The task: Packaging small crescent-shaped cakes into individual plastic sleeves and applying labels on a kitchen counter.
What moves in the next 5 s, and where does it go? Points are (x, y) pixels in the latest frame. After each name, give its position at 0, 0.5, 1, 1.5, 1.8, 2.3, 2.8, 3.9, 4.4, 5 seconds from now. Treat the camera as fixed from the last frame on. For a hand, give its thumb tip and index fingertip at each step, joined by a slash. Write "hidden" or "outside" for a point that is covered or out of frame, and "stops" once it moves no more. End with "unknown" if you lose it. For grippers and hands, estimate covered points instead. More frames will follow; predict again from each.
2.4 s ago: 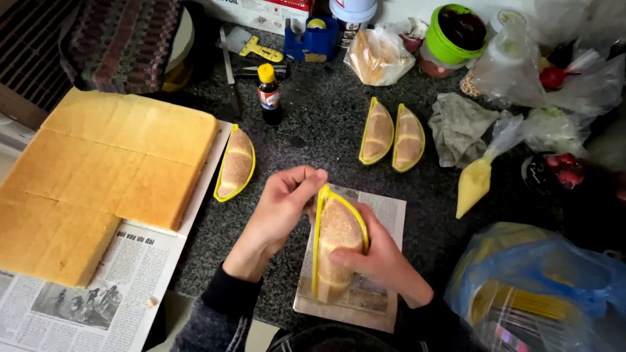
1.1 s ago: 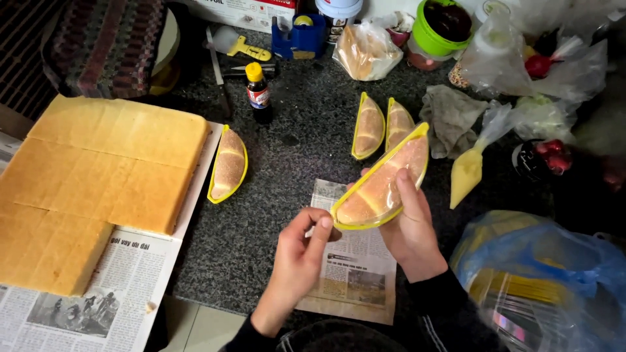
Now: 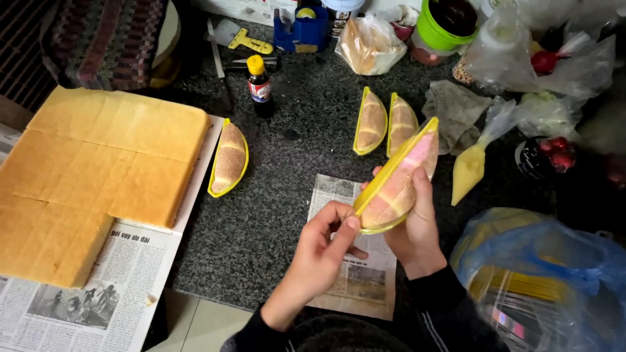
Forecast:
crescent cake in yellow tray: (399, 180) (393, 183) (396, 180) (408, 179) (391, 180) (335, 207) (267, 229) (237, 247) stops
clear crescent plastic lid: (402, 182) (395, 185) (399, 180) (412, 178) (395, 183) (331, 165) (241, 178) (325, 175) (340, 167) (334, 177)
left hand: (353, 219)/(355, 227) (352, 215)/(362, 226) (358, 222)/(365, 219) (340, 218)/(345, 215) (345, 224)/(349, 229) (296, 215)/(299, 224) (207, 241)/(215, 243) (312, 231)/(321, 241) (327, 241)/(332, 234) (325, 246)/(328, 244)
right hand: (421, 169)/(388, 165) (415, 163)/(384, 167) (427, 159)/(390, 155) (440, 171)/(404, 154) (432, 171)/(383, 161) (389, 181)/(340, 179) (284, 201)/(287, 210) (359, 155)/(351, 191) (373, 155)/(352, 185) (367, 154)/(360, 192)

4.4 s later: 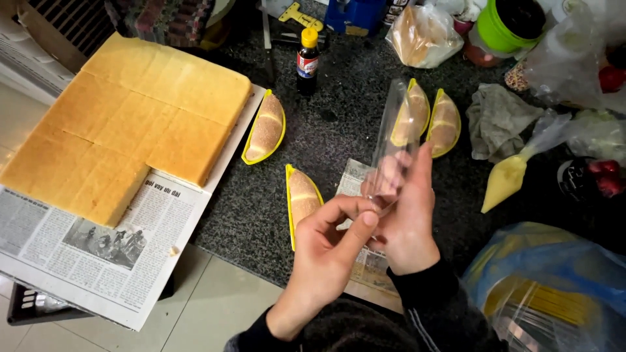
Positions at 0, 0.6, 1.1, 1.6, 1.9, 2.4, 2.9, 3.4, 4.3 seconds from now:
clear crescent plastic lid: (394, 147) (388, 155) (393, 155) (377, 168) (378, 160) (376, 158) (349, 154) (363, 152) (373, 141)
left hand: (372, 217)/(377, 211) (375, 218)/(377, 218) (362, 208)/(369, 206) (368, 213)/(370, 226) (364, 212)/(368, 219) (370, 211)/(369, 217) (378, 222)/(376, 226) (376, 220)/(377, 220) (370, 225)/(376, 217)
right hand: (427, 141)/(399, 169) (421, 139)/(407, 177) (428, 139)/(412, 166) (414, 142)/(406, 180) (410, 144)/(404, 181) (410, 145)/(391, 164) (357, 153)/(366, 173) (377, 145)/(378, 163) (391, 129)/(388, 150)

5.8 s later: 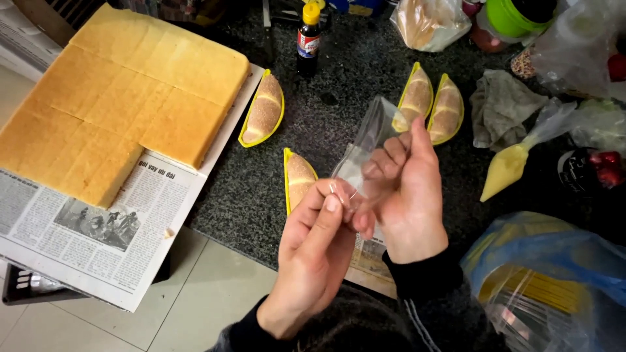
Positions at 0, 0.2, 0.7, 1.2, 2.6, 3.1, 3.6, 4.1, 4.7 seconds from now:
crescent cake in yellow tray: (299, 180) (299, 180) (299, 180) (299, 180) (299, 180) (299, 180) (299, 180) (304, 182) (315, 175)
clear crescent plastic lid: (368, 156) (369, 157) (374, 154) (377, 150) outside (263, 253) (291, 191) (302, 184) (315, 173)
left hand: (335, 202)/(346, 208) (332, 202)/(346, 205) (351, 201)/(356, 194) (354, 203)/(356, 205) outside (300, 280)/(256, 250) (315, 223)/(293, 182) (307, 223)/(306, 177) (320, 219)/(314, 171)
right hand: (416, 114)/(412, 152) (418, 116)/(411, 146) (412, 121)/(409, 154) (401, 118)/(401, 152) (232, 216)/(226, 217) (349, 169)/(344, 156) (336, 181)/(320, 193) (338, 171)/(326, 179) (319, 177)/(324, 169)

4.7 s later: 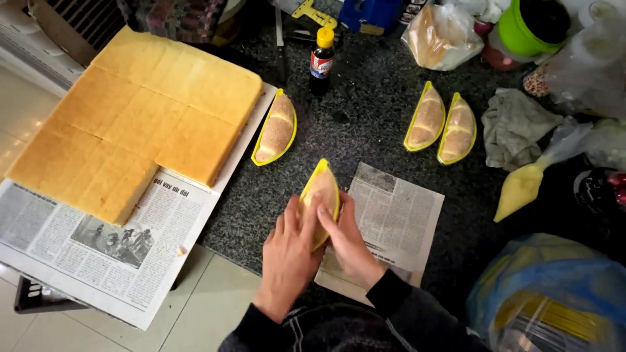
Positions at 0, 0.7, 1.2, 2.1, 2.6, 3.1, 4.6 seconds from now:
crescent cake in yellow tray: (320, 200) (330, 246) (334, 252) (399, 194) (384, 196) (368, 179) (393, 111)
clear crescent plastic lid: (320, 198) (329, 248) (333, 254) (402, 199) (388, 200) (373, 178) (393, 108)
left hand: (324, 244)/(318, 197) (317, 205)/(311, 206) (309, 188)/(314, 205) (355, 255)/(356, 259) (329, 223)/(338, 214) (370, 182)/(353, 163) (540, 347)/(546, 342)
right hand: (323, 203)/(328, 193) (325, 261)/(333, 201) (322, 271)/(329, 203) (434, 177)/(394, 166) (404, 185)/(384, 172) (412, 189)/(406, 177) outside

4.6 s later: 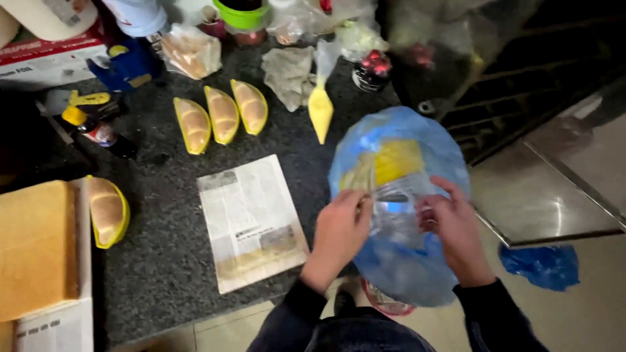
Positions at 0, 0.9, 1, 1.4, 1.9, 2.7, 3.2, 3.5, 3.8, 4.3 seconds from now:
crescent cake in yellow tray: (108, 211) (108, 211) (108, 211) (108, 211) (108, 211) (108, 211) (108, 211) (108, 211) (108, 211) (108, 196)
clear crescent plastic lid: (393, 198) (395, 231) (394, 230) (396, 229) (393, 230) (382, 226) (250, 276) (186, 264) (118, 251) (98, 194)
clear crescent plastic lids, nested: (395, 205) (396, 229) (394, 229) (396, 228) (392, 229) (391, 236) (383, 207) (382, 222) hidden hidden
left hand: (359, 202)/(362, 196) (411, 253)/(404, 241) (410, 253)/(406, 243) (414, 248)/(410, 236) (401, 246)/(408, 249) (380, 243)/(378, 250) (314, 281)/(228, 254) (224, 284)/(165, 269) (144, 258)/(90, 241) (125, 212)/(85, 191)
right hand: (431, 201)/(423, 186) (408, 235)/(397, 200) (407, 234)/(396, 196) (411, 231)/(400, 189) (408, 231)/(399, 190) (393, 221)/(393, 190) (376, 176)/(380, 171) (373, 166)/(378, 154) (290, 175)/(287, 166) (192, 200)/(193, 195)

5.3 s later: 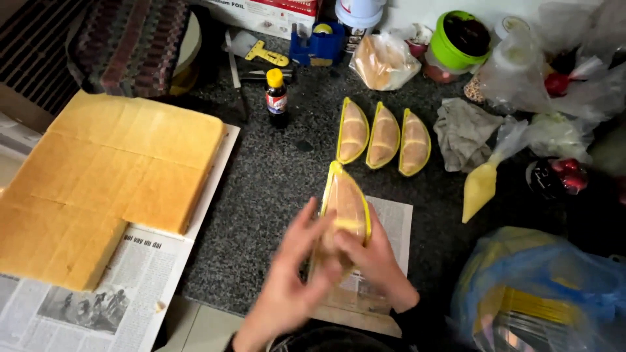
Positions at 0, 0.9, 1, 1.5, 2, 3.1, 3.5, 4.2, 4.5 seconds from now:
crescent cake in yellow tray: (344, 215) (345, 256) (345, 256) (362, 264) (364, 272) (365, 280) (362, 273) (412, 195) (406, 202)
clear crescent plastic lid: (345, 213) (346, 255) (347, 256) (363, 264) (365, 271) (366, 281) (363, 274) (414, 199) (408, 206)
left hand: (344, 263)/(328, 203) (320, 205)/(322, 217) (321, 208)/(322, 219) (326, 213)/(328, 232) (325, 216)/(330, 204) (330, 227)/(335, 237) (330, 217)/(333, 231) (368, 254)/(366, 256) (368, 256)/(372, 260)
right hand: (337, 231)/(347, 200) (337, 277)/(338, 227) (337, 278)/(340, 225) (353, 282)/(350, 229) (362, 279)/(352, 233) (361, 290)/(350, 242) (356, 285)/(344, 239) (425, 195)/(403, 182) (426, 193)/(391, 190)

